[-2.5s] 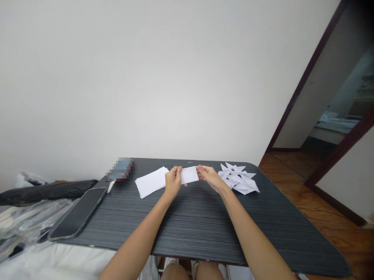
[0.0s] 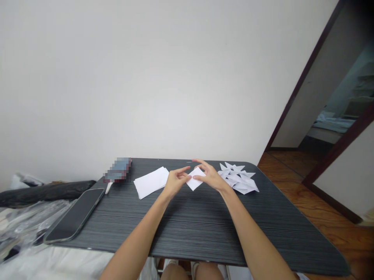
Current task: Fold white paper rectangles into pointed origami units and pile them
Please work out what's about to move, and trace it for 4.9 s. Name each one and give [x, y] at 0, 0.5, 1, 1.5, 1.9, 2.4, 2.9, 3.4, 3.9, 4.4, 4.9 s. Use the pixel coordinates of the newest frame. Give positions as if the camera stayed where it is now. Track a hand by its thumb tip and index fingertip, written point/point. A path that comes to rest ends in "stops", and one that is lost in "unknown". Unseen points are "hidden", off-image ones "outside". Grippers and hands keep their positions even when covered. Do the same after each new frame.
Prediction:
left hand: [192, 177]/[190, 167] [187, 181]/[193, 178] [192, 176]/[192, 188] [191, 179]/[192, 183] [191, 178]/[190, 184] [189, 174]/[190, 184] [190, 177]/[191, 182] [193, 179]/[192, 184] [192, 180]/[192, 185] [189, 177]/[192, 182] [190, 174]/[191, 171]
right hand: [195, 178]/[193, 161] [199, 180]/[194, 174] [196, 180]/[195, 184] [200, 181]/[193, 181] [198, 180]/[194, 181] [196, 177]/[191, 175] [198, 180]/[192, 180] [198, 181]/[192, 182] [194, 180]/[191, 179] [195, 178]/[192, 179] [195, 176]/[192, 173]

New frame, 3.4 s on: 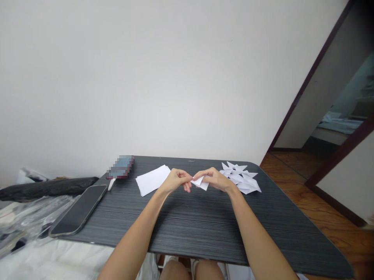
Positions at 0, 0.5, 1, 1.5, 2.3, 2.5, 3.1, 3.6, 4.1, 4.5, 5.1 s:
white folded paper piece: [200, 183] [198, 180] [198, 180] [197, 176] [197, 177] [198, 181] [193, 192] [193, 186] [190, 184] stops
left hand: [195, 178]/[194, 182] [194, 178]/[194, 184] [190, 176]/[194, 181] [192, 173]/[193, 170] [191, 172]/[191, 171] [192, 174]/[192, 173] [193, 185]/[193, 186] [193, 194]/[193, 188] [191, 188]/[192, 185] [189, 183]/[191, 184] [184, 179]/[185, 180]
right hand: [200, 180]/[194, 180] [195, 179]/[193, 178] [197, 176]/[194, 178] [197, 174]/[194, 172] [195, 175]/[194, 171] [195, 176]/[194, 173] [195, 185]/[194, 187] [195, 182]/[193, 184] [192, 188]/[188, 185] [193, 182]/[188, 184] [197, 180]/[197, 180]

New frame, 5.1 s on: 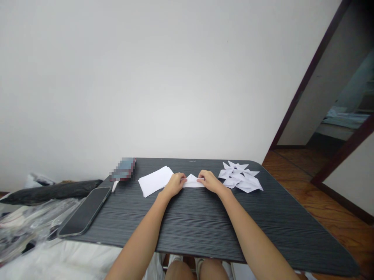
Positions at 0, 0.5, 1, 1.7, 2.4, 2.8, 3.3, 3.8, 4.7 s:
left hand: [186, 179]/[187, 181] [187, 183]/[192, 185] [186, 182]/[185, 183] [186, 178]/[189, 178] [188, 181]/[190, 179] [187, 184]/[193, 187] [186, 185]/[187, 189] [186, 184]/[187, 182] [183, 178]/[186, 177]
right hand: [199, 180]/[199, 180] [201, 186]/[192, 185] [204, 182]/[203, 184] [200, 178]/[197, 178] [200, 181]/[197, 180] [202, 183]/[196, 184] [206, 187]/[201, 190] [194, 185]/[196, 179] [197, 182]/[190, 176]

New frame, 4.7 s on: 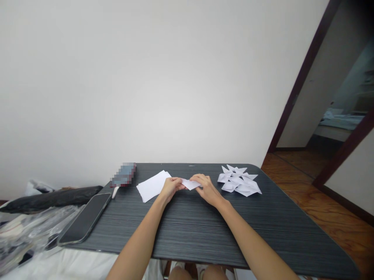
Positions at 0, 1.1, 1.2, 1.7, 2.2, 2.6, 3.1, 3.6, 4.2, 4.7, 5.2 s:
white folded paper piece: [191, 184] [194, 184] [194, 182] [193, 179] [193, 185] [194, 186] [198, 178] [197, 180] [195, 183] [196, 185] [198, 189]
left hand: [183, 182]/[186, 182] [186, 180]/[187, 179] [185, 178]/[186, 178] [185, 180]/[184, 181] [188, 192]/[186, 192] [193, 189]/[191, 190] [195, 184]/[195, 186] [191, 179]/[195, 175] [197, 184]/[194, 175] [195, 180]/[197, 179] [195, 191]/[196, 192]
right hand: [197, 186]/[189, 180] [203, 182]/[200, 181] [205, 180]/[201, 179] [203, 179]/[202, 182] [203, 189]/[201, 192] [203, 191]/[201, 191] [196, 183]/[195, 185] [200, 179]/[196, 173] [200, 183]/[198, 171] [200, 184]/[200, 184] [203, 188]/[202, 188]

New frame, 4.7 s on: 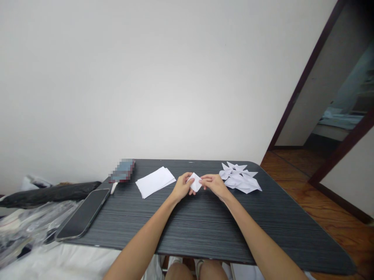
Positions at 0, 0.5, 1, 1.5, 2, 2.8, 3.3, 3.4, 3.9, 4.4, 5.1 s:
left hand: [195, 177]/[197, 175] [195, 188]/[196, 189] [197, 190]/[200, 190] [193, 185]/[194, 187] [191, 184]/[191, 185] [189, 179]/[189, 181] [193, 179]/[192, 179] [193, 178]/[192, 180] [192, 189]/[193, 190] [190, 184]/[190, 185] [188, 182]/[184, 186]
right hand: [199, 181]/[199, 181] [202, 185]/[202, 184] [202, 190]/[199, 186] [204, 185]/[201, 186] [202, 183]/[200, 186] [204, 185]/[200, 182] [199, 181]/[199, 183] [200, 178]/[198, 178] [199, 188]/[195, 189] [198, 184]/[195, 184] [197, 183]/[199, 186]

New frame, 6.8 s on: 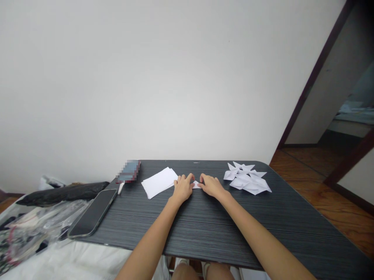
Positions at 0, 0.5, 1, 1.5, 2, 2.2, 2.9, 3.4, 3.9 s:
left hand: [193, 183]/[193, 180] [197, 188]/[198, 189] [199, 182]/[200, 184] [195, 181]/[198, 176] [195, 176]/[193, 176] [198, 179]/[195, 175] [203, 186]/[200, 184] [198, 181]/[198, 183] [199, 178]/[201, 178]
right hand: [199, 184]/[200, 183] [206, 180]/[202, 182] [198, 180]/[198, 187] [200, 181]/[196, 178] [199, 179]/[196, 180] [199, 178]/[196, 176] [200, 177]/[198, 180] [200, 178]/[196, 179] [201, 176]/[199, 177]

